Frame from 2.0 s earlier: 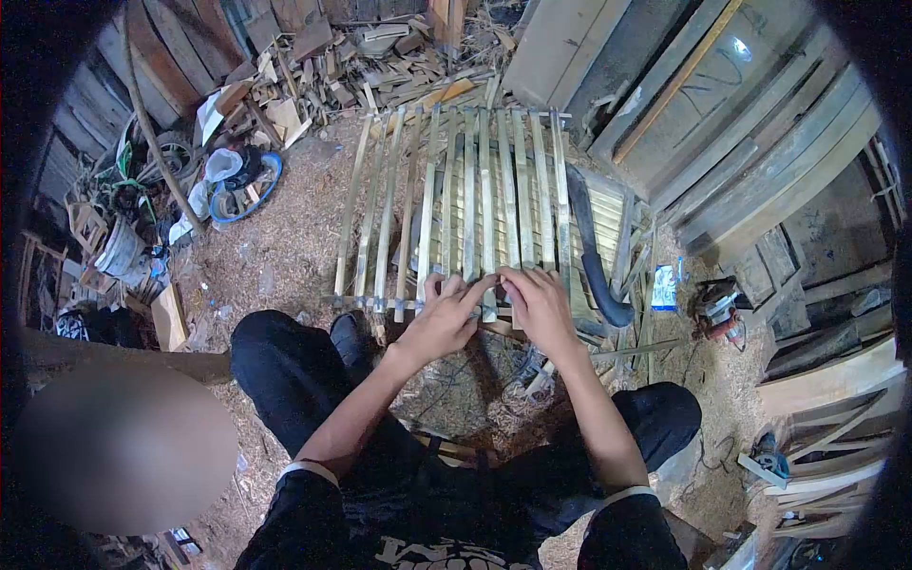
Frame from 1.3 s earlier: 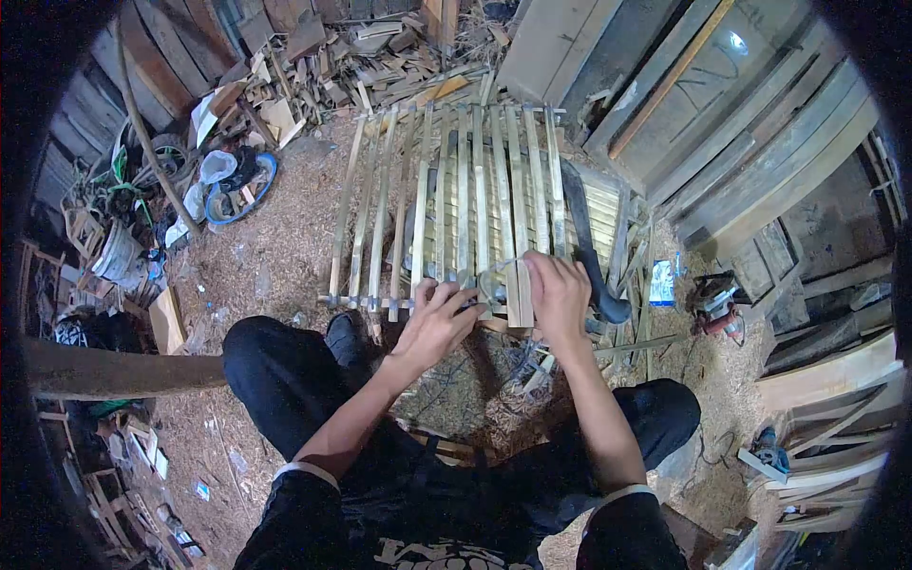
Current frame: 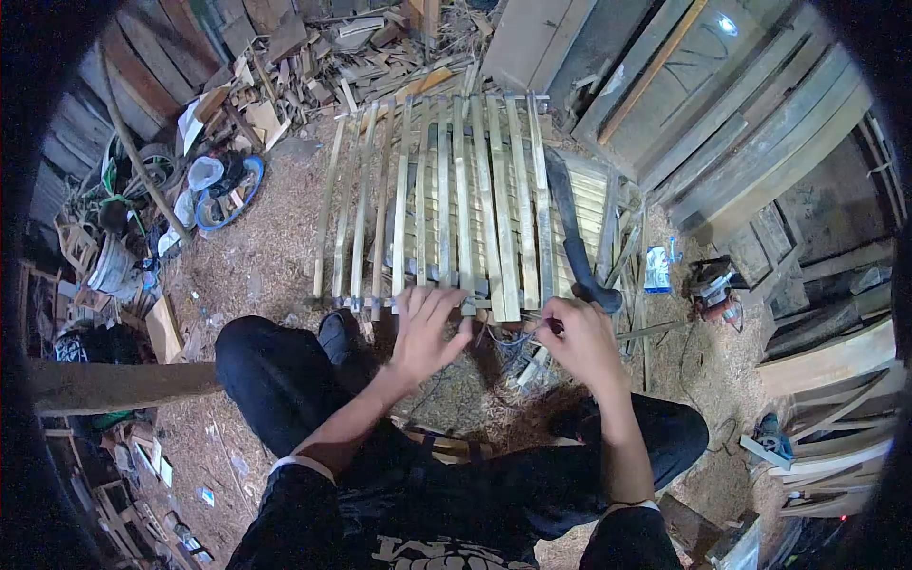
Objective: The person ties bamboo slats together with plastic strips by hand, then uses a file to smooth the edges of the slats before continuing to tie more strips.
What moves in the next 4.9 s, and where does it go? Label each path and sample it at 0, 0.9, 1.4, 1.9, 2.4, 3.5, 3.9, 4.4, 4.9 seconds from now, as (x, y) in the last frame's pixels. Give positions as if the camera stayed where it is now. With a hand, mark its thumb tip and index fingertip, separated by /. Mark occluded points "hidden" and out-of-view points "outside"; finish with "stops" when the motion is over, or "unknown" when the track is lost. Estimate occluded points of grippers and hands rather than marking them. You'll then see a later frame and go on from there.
thin grey plastic strip: (502, 338) (471, 320) (466, 312) (470, 309) (469, 309) (477, 330) (485, 345) (485, 339) (483, 321)
left hand: (467, 322)/(461, 294) (478, 327)/(467, 306) (458, 332)/(460, 330) (459, 335)/(459, 312) (453, 335)/(456, 312) (461, 338)/(469, 318) (447, 309)/(446, 291) (442, 312)/(452, 295) (463, 315)/(467, 297)
right hand: (542, 326)/(548, 320) (489, 324)/(482, 299) (507, 304)/(499, 285) (493, 314)/(490, 301) (491, 318)/(482, 302) (508, 352)/(503, 335) (506, 353)/(513, 340) (510, 376)/(505, 367) (528, 329)/(508, 325)

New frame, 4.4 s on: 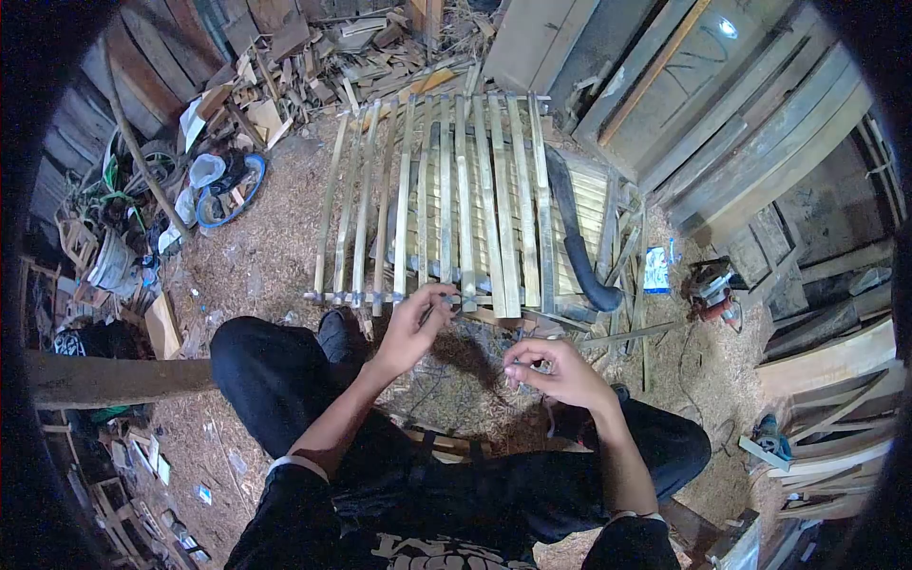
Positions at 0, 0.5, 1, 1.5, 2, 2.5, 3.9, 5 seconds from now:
thin grey plastic strip: (486, 335) (484, 316) (489, 318) (487, 324) (475, 338) (473, 330) (483, 320) (485, 313)
left hand: (443, 308)/(453, 291) (465, 311)/(469, 293) (478, 325)/(478, 316) (453, 301)/(462, 292) (461, 300)/(469, 289) (467, 301)/(472, 287) (468, 302)/(473, 289) (485, 300)/(478, 284)
right hand: (511, 371)/(506, 363) (530, 324)/(509, 320) (527, 300)/(515, 302) (512, 340)/(506, 350) (475, 357)/(470, 359) (472, 347)/(471, 349) (485, 332)/(476, 336) (482, 318)/(474, 324)

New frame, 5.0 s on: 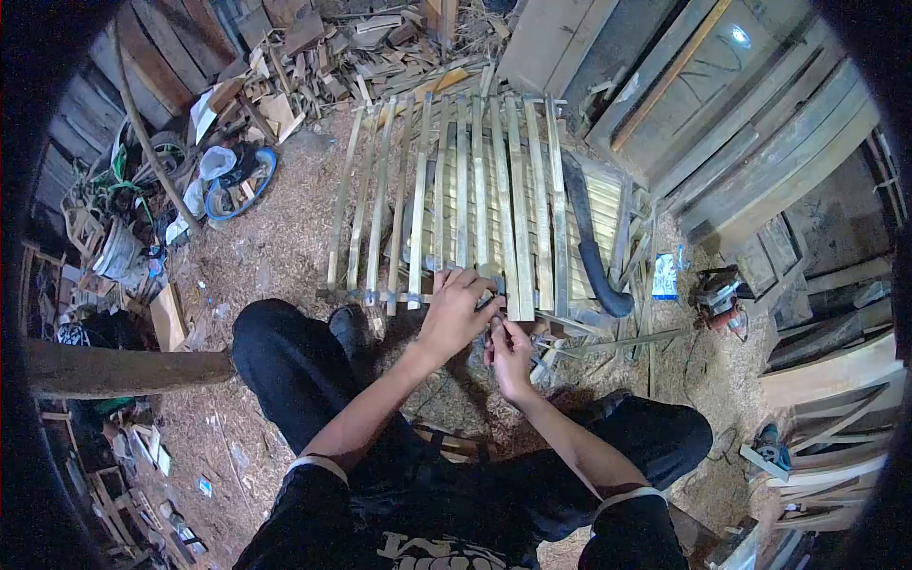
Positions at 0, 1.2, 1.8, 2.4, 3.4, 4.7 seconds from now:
thin grey plastic strip: (499, 315) (505, 290) (509, 290) (507, 292) (480, 284) (476, 296)
left hand: (500, 302)/(493, 286) (501, 291)/(501, 286) (468, 287)/(475, 262) (469, 290)/(472, 264) (456, 246)/(468, 230) (392, 278)/(387, 247)
right hand: (495, 320)/(487, 325) (503, 304)/(510, 288) (557, 228)/(541, 230) (547, 254)/(543, 243) (493, 290)/(492, 293) (533, 280)/(538, 281)

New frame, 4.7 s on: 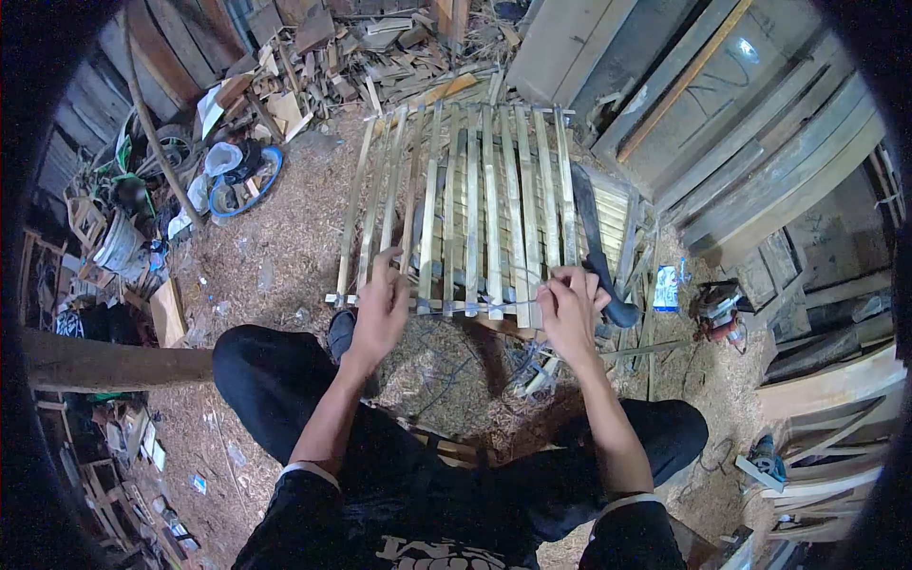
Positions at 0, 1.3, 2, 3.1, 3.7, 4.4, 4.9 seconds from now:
left hand: (402, 283)/(398, 252) (488, 305)/(479, 300) (481, 307)/(474, 305) (495, 322)/(495, 316) (492, 308)/(489, 309) (490, 306)/(494, 306) (492, 301)/(496, 292)
right hand: (542, 290)/(546, 290) (514, 319)/(511, 305) (505, 311)/(517, 314) (516, 307)/(510, 305) (499, 306)/(503, 303) (512, 294)/(504, 287) (504, 296)/(500, 283)

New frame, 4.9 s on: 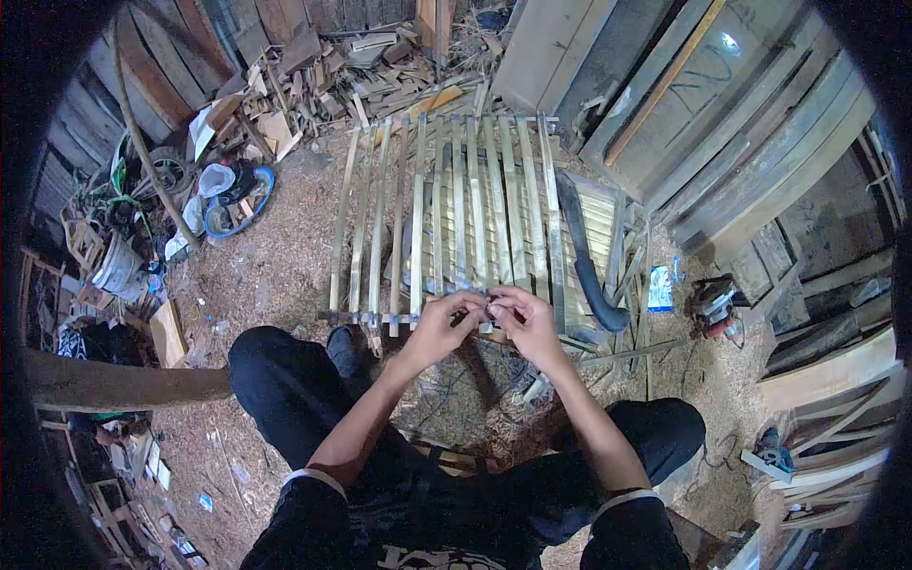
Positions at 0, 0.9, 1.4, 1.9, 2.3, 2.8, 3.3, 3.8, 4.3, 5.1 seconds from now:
thin grey plastic strip: (486, 305) (484, 313) (486, 330) (497, 343) (483, 324) stops
left hand: (481, 313)/(484, 304) (474, 313)/(462, 281) (474, 316)/(467, 266) (483, 310)/(469, 269) (445, 291)/(429, 267) (427, 307)/(416, 281) (427, 304)/(401, 285) (473, 326)/(479, 311) (476, 322)/(470, 318) (478, 322)/(465, 326)
right hand: (492, 307)/(488, 295) (494, 320)/(492, 314) (494, 318)/(496, 310) (490, 328)/(490, 319) (502, 332)/(506, 327) (529, 328)/(541, 326) (538, 330)/(549, 327) (498, 328)/(498, 318) (493, 316)/(504, 315) (495, 320)/(510, 322)

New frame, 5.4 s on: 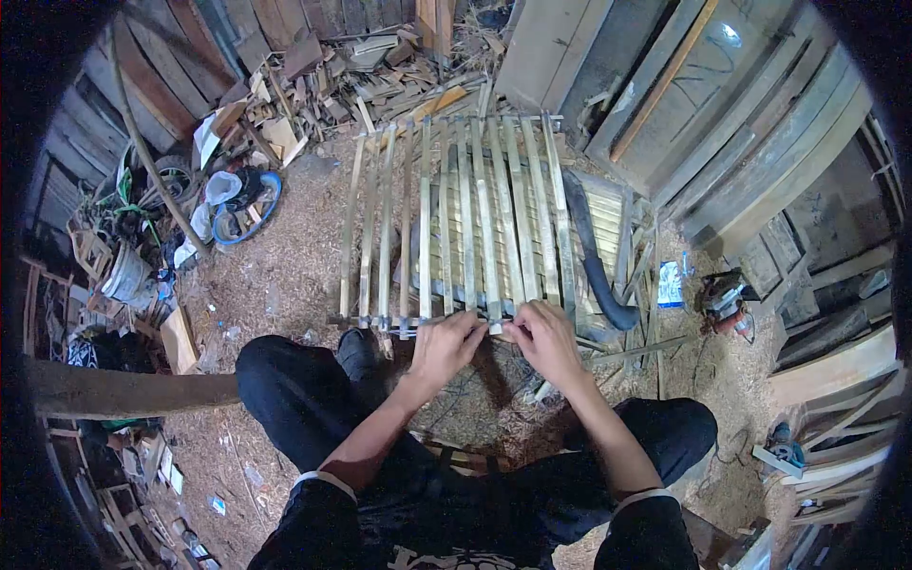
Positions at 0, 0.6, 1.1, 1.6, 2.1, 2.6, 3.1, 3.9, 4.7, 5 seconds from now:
thin grey plastic strip: (496, 325) (496, 330) (497, 342) (500, 348) (497, 340) (501, 339) (489, 337) (493, 320) (494, 319) (500, 316)
left hand: (483, 327)/(475, 325) (482, 341)/(483, 331) (487, 353)/(486, 339) (491, 354)/(499, 334) (492, 342)/(499, 334) (493, 333)/(500, 333) (476, 345)/(467, 344) (472, 309)/(476, 295) (477, 300)/(473, 292) (483, 299)/(477, 293)
right hand: (509, 325)/(523, 324) (511, 338)/(513, 330) (508, 350)/(508, 335) (503, 354)/(505, 336) (504, 347)/(503, 337) (513, 347)/(513, 342) (512, 332)/(524, 332) (512, 319)/(520, 314) (513, 316)/(522, 312) (518, 300)/(524, 297)

